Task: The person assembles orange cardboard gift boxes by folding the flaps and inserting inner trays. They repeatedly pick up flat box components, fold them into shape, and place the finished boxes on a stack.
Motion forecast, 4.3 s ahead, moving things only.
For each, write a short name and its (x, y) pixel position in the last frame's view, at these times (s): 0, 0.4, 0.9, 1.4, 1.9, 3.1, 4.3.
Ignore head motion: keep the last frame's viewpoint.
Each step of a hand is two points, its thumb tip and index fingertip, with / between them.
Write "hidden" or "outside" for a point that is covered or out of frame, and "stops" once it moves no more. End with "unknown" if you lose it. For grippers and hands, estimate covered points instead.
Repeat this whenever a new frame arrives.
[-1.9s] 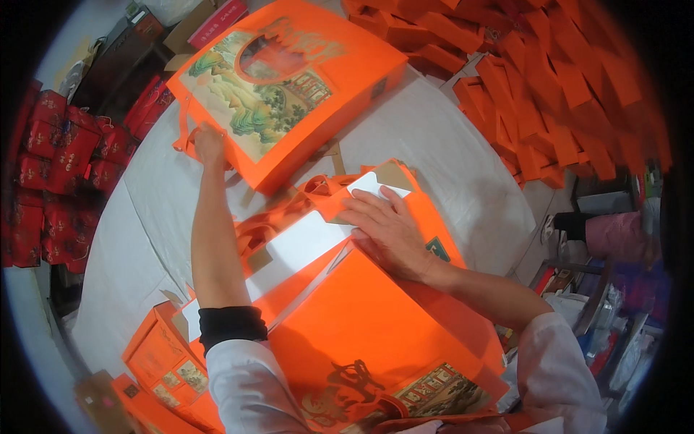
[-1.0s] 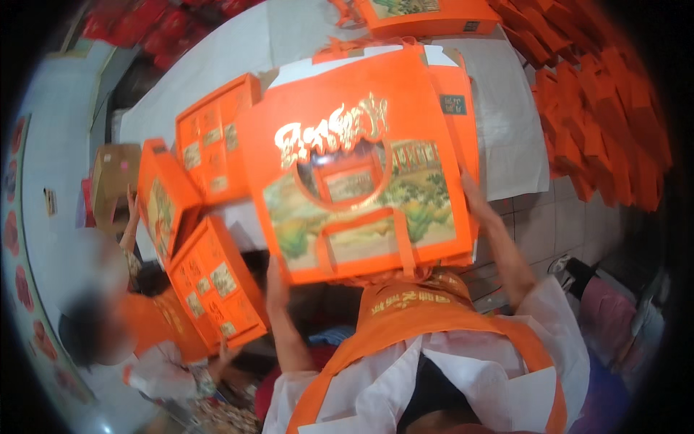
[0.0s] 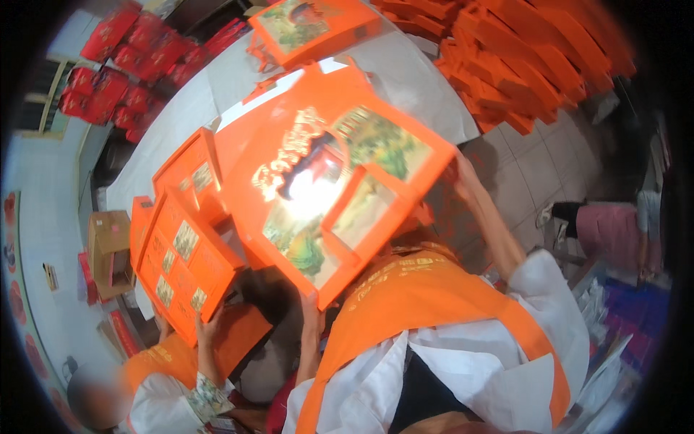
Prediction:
orange gift box with handles and round window: (325, 179) (334, 214) (326, 208) (322, 156) (319, 9) (330, 42) (330, 42)
orange fold-up gift box with handles: (342, 78) (342, 78) (342, 78) (342, 78) (342, 78) (328, 188) (243, 192)
left hand: (312, 289)/(314, 278) (211, 276)/(202, 268) (347, 310)/(349, 303) (306, 289)/(295, 277) (259, 57)/(266, 61) (252, 228)/(247, 233) (231, 301)/(224, 292)
right hand: (457, 144)/(443, 148) (418, 307)/(417, 306) (424, 159)/(420, 155) (442, 142)/(436, 129) outside (412, 190)/(412, 184) (300, 244)/(284, 211)

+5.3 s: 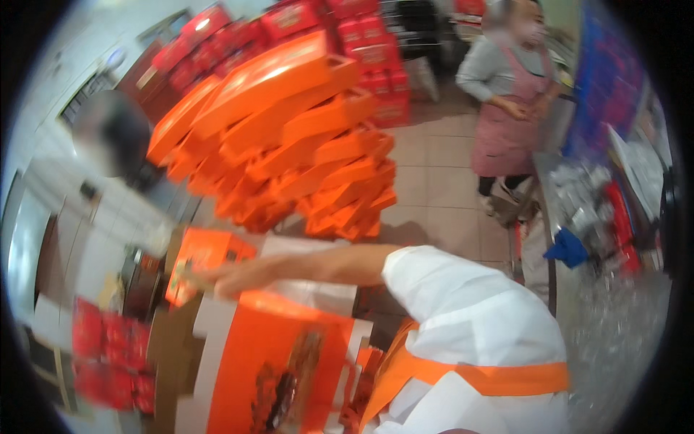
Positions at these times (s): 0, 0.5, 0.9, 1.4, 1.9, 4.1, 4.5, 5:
orange fold-up gift box with handles: (271, 369) (237, 351) (188, 392) (197, 395) outside (206, 334) (163, 408) outside
left hand: (187, 411)/(176, 402) (192, 389)/(187, 380) (190, 356)/(195, 361) (184, 345)/(187, 347) outside (172, 408)/(169, 400) outside/(164, 427) outside
right hand: (224, 301)/(190, 279) (204, 317)/(171, 301) (190, 289)/(178, 289) (198, 299)/(205, 303) (186, 287)/(206, 295) (201, 349)/(182, 340) (200, 332)/(176, 334) (195, 271)/(207, 281)

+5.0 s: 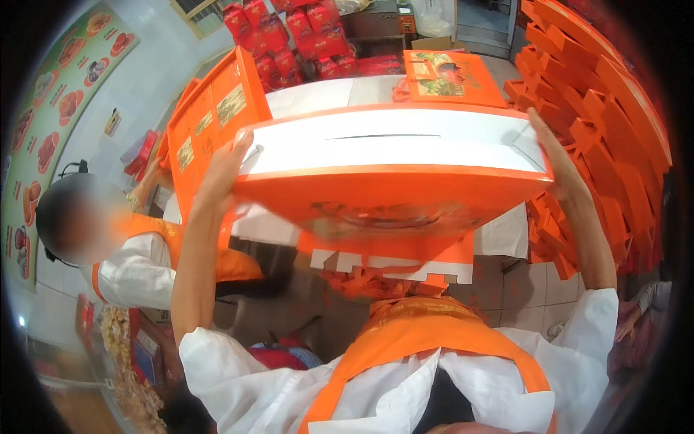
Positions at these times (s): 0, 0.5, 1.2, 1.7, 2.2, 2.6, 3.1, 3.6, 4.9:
orange fold-up gift box with handles: (393, 179) (394, 140) (401, 191) (393, 173) (390, 176) (388, 178) (386, 179) (392, 178) (397, 169)
left hand: (243, 132)/(255, 135) (259, 242)/(278, 221) (284, 247)/(291, 220) (359, 171)/(356, 147) (401, 243)/(405, 240) (370, 202)/(362, 167) (375, 194)/(350, 183) (350, 146)/(346, 144) (369, 147)/(358, 136)
right hand: (537, 109)/(512, 114) (539, 182)/(518, 170) (512, 187)/(504, 177) (494, 176)/(485, 163) (455, 167)/(455, 127) (427, 191)/(419, 148) (425, 189)/(441, 179) (411, 188)/(440, 175) (494, 114)/(481, 112)

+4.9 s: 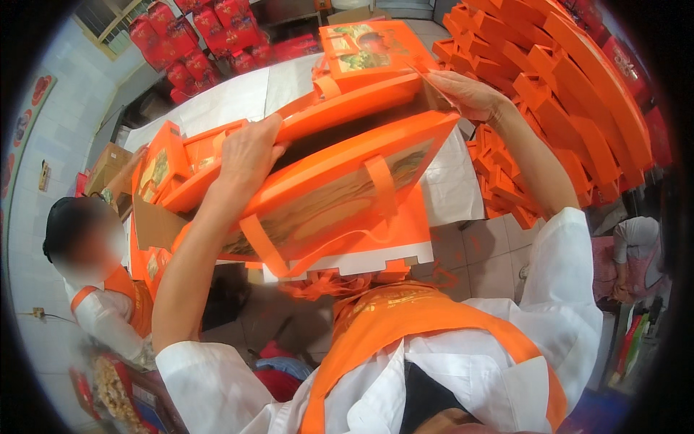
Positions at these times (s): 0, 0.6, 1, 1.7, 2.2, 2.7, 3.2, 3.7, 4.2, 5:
orange fold-up gift box with handles: (320, 163) (325, 174) (326, 167) (321, 172) (323, 172) (318, 173) (314, 172) (300, 184) (303, 188) (298, 186)
left hand: (282, 144)/(267, 134) (269, 148)/(256, 135) (278, 144)/(266, 129) (278, 140)/(264, 126) (275, 145)/(265, 125) (273, 146)/(265, 126) (277, 138)/(274, 123) (114, 191)/(103, 172) (164, 222)/(150, 193) (169, 208)/(164, 198)
right hand: (427, 77)/(410, 77) (424, 84)/(408, 64) (447, 109)/(428, 75) (458, 102)/(419, 50) (457, 95)/(452, 116) (459, 25)/(449, 4) (345, 37)/(340, 12) (313, 124)/(309, 102) (312, 123)/(302, 99) (306, 122)/(304, 103)

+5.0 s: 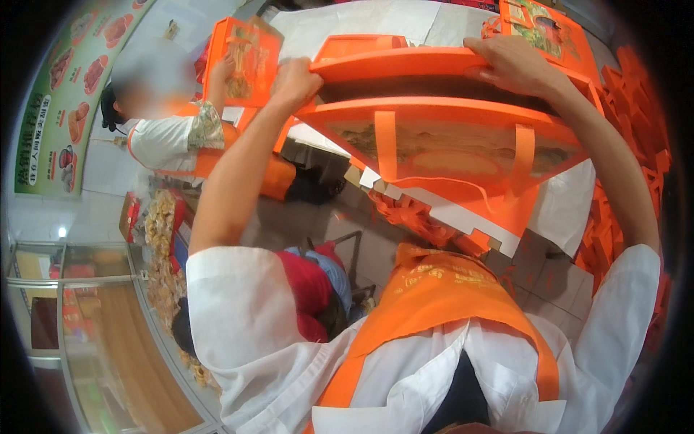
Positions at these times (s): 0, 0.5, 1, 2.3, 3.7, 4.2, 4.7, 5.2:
orange fold-up gift box with handles: (445, 117) (442, 114) (443, 120) (437, 124) (459, 125) stops
left hand: (319, 82)/(316, 73) (307, 81)/(296, 84) (314, 118)/(306, 131) (289, 55)/(282, 46) (394, 155)/(384, 134) unknown
right hand: (476, 68)/(480, 51) (474, 68)/(476, 50) (474, 70)/(478, 53) (503, 42)/(496, 9) (659, 266)/(663, 251) unknown

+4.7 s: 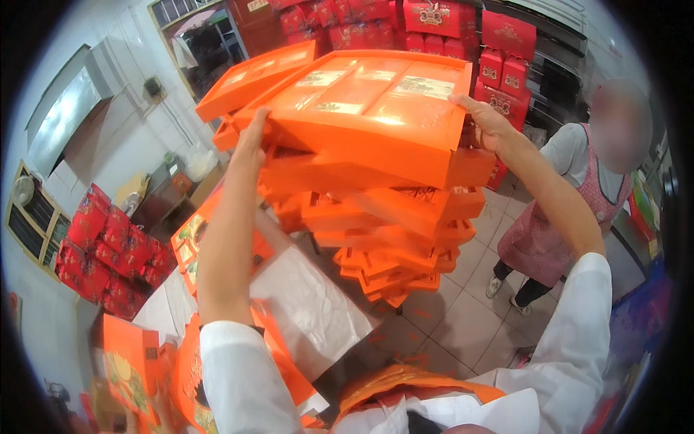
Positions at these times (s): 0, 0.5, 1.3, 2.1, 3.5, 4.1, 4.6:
orange fold-up gift box with handles: (201, 380) (201, 380) (201, 380) (227, 389) (208, 384) (200, 401) (217, 396)
orange inner tray with small printed boxes: (363, 106) (322, 228) (348, 397) (359, 404) (365, 410) stops
left hand: (261, 105)/(262, 112) (233, 332)/(242, 311) outside/(261, 424) (243, 419)/(232, 411) (245, 344)/(244, 344) (229, 353)/(229, 354) (244, 349)/(244, 338)
right hand: (449, 94)/(443, 103) (466, 252)/(467, 201) (457, 392)/(440, 381) (437, 404)/(427, 398) outside outside outside/(417, 429)

